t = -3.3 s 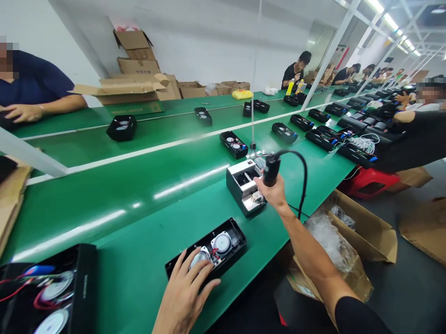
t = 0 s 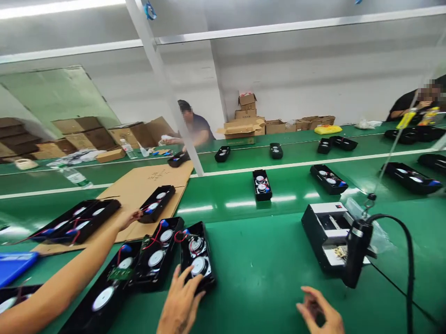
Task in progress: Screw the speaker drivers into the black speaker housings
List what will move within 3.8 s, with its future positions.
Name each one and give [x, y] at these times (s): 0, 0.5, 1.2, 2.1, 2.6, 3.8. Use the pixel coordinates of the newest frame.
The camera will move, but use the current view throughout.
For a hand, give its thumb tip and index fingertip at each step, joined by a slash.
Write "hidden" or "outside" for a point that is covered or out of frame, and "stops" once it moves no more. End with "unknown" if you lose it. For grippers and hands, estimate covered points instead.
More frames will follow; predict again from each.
black speaker housing with two drivers: [197, 257] [278, 283] [286, 278] [287, 284] [288, 284] [281, 267]
left hand: [199, 285]/[204, 277] [265, 300]/[275, 297] [269, 293]/[278, 304] [276, 315]/[277, 297] [277, 311]/[276, 302] [277, 278]/[266, 271]
right hand: [299, 304]/[299, 291] [312, 309]/[301, 259] [281, 296]/[270, 284] [296, 310]/[282, 307] [296, 314]/[287, 313] [279, 278]/[272, 266]

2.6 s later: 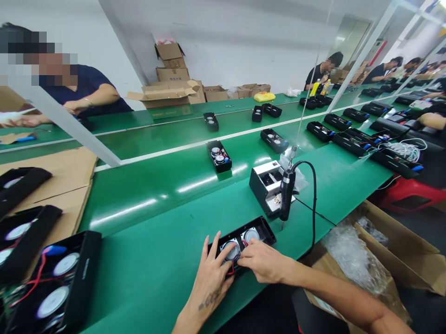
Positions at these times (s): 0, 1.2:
black speaker housing with two drivers: [242, 245] [233, 235]
left hand: [235, 271]/[233, 265] [230, 247]/[220, 245]
right hand: [250, 264]/[243, 268] [233, 246]/[225, 238]

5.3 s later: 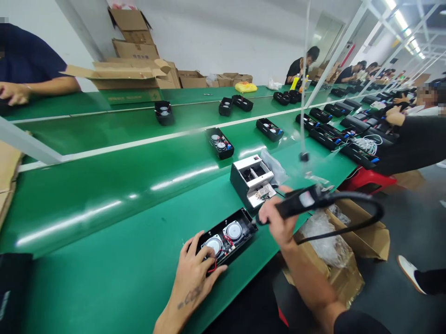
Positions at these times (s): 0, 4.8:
black electric screwdriver: [293, 204] [272, 187]
black speaker housing with two drivers: [224, 241] [190, 158]
left hand: [220, 260]/[216, 265] outside
right hand: [264, 204]/[274, 191] [233, 237]/[228, 234]

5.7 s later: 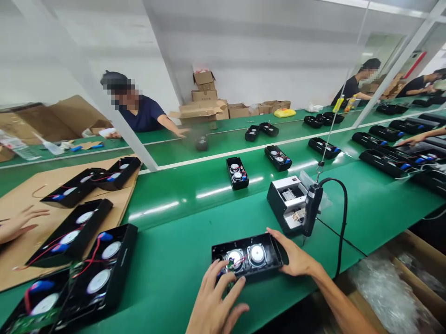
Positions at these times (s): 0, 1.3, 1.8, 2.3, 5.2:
black electric screwdriver: [311, 209] [311, 209] [311, 209] [311, 209] [267, 264]
black speaker housing with two drivers: [247, 259] [250, 257] [247, 250] [246, 246] [255, 250]
left hand: [243, 294]/[246, 283] [238, 277]/[243, 272] [238, 272]/[239, 266] [241, 262]/[232, 261] [249, 265]/[257, 257]
right hand: [281, 267]/[267, 230] [256, 284]/[253, 282] [249, 266]/[241, 260] [245, 262]/[237, 250] [242, 271]/[244, 257]

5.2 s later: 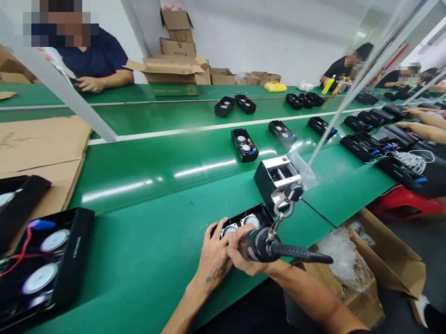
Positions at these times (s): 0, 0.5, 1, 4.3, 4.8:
black electric screwdriver: [255, 245] [338, 199] [315, 186] [296, 192] [296, 192]
black speaker housing with two drivers: [240, 230] [241, 237] [243, 238] [234, 146] [234, 146]
black speaker housing with two drivers: [49, 260] [49, 260] [49, 260] [9, 286] [146, 265]
left hand: [233, 244]/[242, 237] [226, 253]/[224, 255] [248, 249]/[243, 244] [41, 314]/[62, 283] unknown
right hand: [228, 255]/[232, 241] [300, 195]/[309, 187] [294, 189]/[299, 183] unknown

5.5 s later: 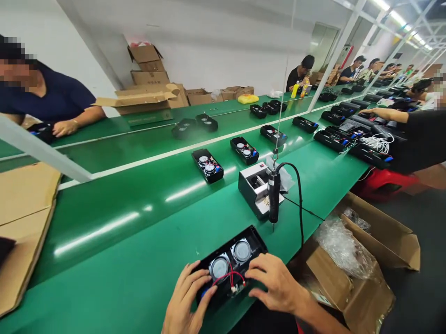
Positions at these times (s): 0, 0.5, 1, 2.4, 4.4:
black electric screwdriver: [274, 195] [274, 195] [274, 195] [274, 195] [294, 213]
black speaker housing with two drivers: [230, 264] [223, 269] [231, 260] [230, 246] [237, 253]
left hand: [208, 285]/[210, 278] [206, 284]/[218, 276] [223, 288]/[222, 280] [225, 269]/[221, 267] [233, 274]/[233, 275]
right hand: [253, 285]/[247, 278] [230, 254]/[231, 240] [230, 281]/[232, 287] [227, 267]/[218, 257] [263, 226]/[267, 211]

